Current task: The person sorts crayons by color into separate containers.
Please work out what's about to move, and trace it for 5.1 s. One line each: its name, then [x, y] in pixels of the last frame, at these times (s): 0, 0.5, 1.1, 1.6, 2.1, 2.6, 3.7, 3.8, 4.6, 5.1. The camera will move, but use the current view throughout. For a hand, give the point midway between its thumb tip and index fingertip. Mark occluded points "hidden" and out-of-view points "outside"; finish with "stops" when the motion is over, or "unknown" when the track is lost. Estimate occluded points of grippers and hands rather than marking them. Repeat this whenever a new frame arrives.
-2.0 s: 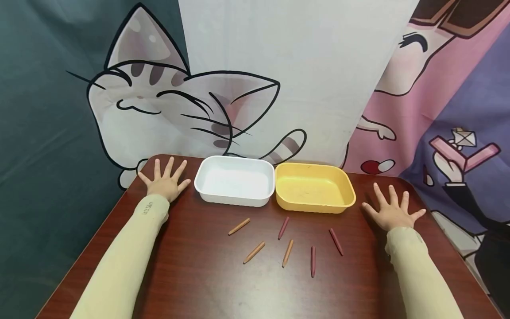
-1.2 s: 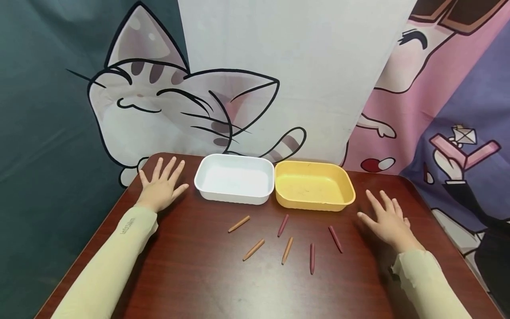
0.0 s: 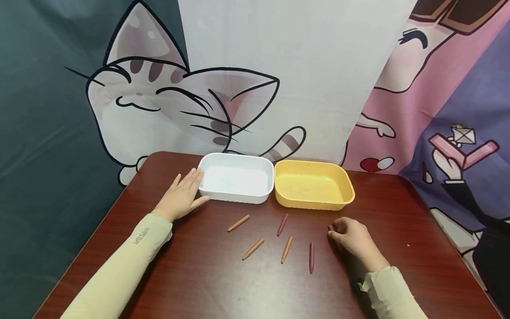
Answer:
dark red crayon: [332, 231] [331, 231] [324, 230] [305, 223] [284, 205] [260, 181] [225, 177] [215, 182] stops
right hand: [331, 232] [332, 232] [323, 223] [305, 214] [284, 196] [259, 173] [226, 172] [225, 172] [234, 172] [257, 197]

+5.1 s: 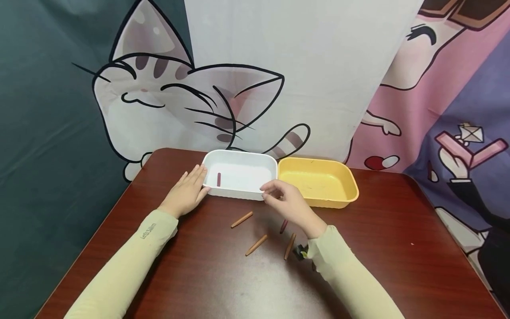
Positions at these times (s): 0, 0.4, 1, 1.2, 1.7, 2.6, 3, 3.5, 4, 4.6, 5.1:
dark red crayon: [315, 256] [315, 256] [315, 256] [314, 258] [314, 256] [306, 239] [292, 230] [268, 208] [253, 181] [241, 176] [225, 180]
right hand: [261, 194] [287, 218] [312, 237] [315, 244] [318, 247] [304, 228] [290, 219] [267, 195] [253, 172] [242, 168] [238, 170]

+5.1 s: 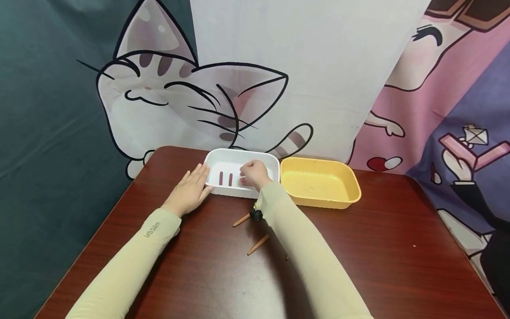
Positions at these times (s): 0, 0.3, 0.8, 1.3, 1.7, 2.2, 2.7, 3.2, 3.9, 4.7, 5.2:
dark red crayon: [287, 225] [287, 225] [287, 225] [287, 225] [287, 225] [287, 225] [284, 225] [284, 224] [274, 219] [257, 188] [248, 172]
right hand: [241, 170] [241, 168] [251, 174] [266, 199] [284, 211] [292, 215] [286, 220] [285, 216] [273, 212] [258, 179] [249, 165]

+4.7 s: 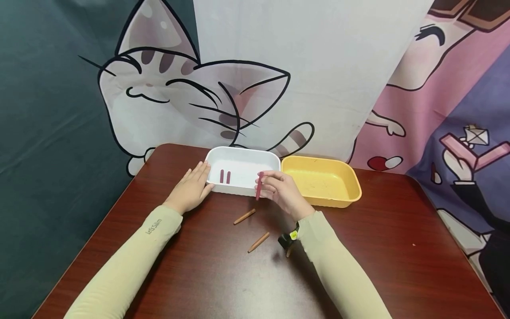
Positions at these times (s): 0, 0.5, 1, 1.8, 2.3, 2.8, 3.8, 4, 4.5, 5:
dark red crayon: [259, 186] [250, 170] [241, 174] [232, 178] stops
orange crayon: [289, 252] [289, 252] [289, 252] [289, 252] [289, 252] [289, 252] [290, 248] [290, 247] [299, 224] [311, 201]
right hand: [259, 178] [251, 163] [244, 169] [254, 172] [267, 189] [283, 229] [289, 248] [290, 248] [296, 226] [310, 200]

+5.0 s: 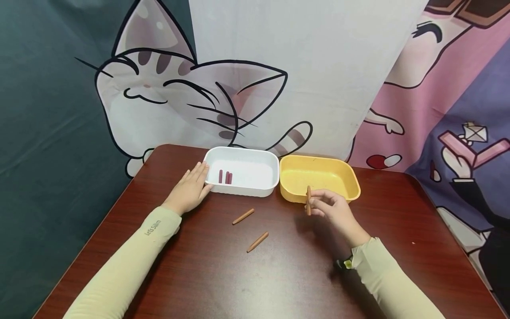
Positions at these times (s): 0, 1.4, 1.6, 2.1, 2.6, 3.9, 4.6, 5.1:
orange crayon: [308, 200] [327, 179] [325, 183] stops
right hand: [308, 199] [331, 184] [330, 184] [326, 179] [304, 187] [252, 242] [249, 248] [253, 240]

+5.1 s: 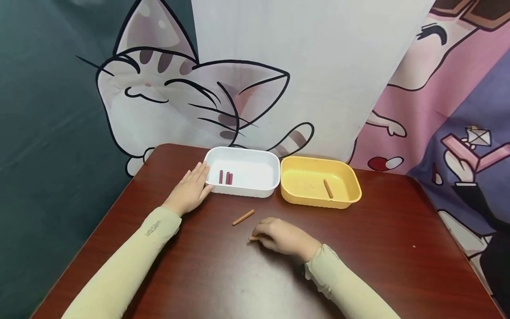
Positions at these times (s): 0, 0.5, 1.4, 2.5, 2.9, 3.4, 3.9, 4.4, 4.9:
orange crayon: [258, 237] [264, 229] [303, 187] [319, 184] [310, 188] stops
right hand: [254, 241] [261, 231] [303, 184] [320, 182] [323, 182] [310, 178] [269, 199] [243, 218] [238, 222]

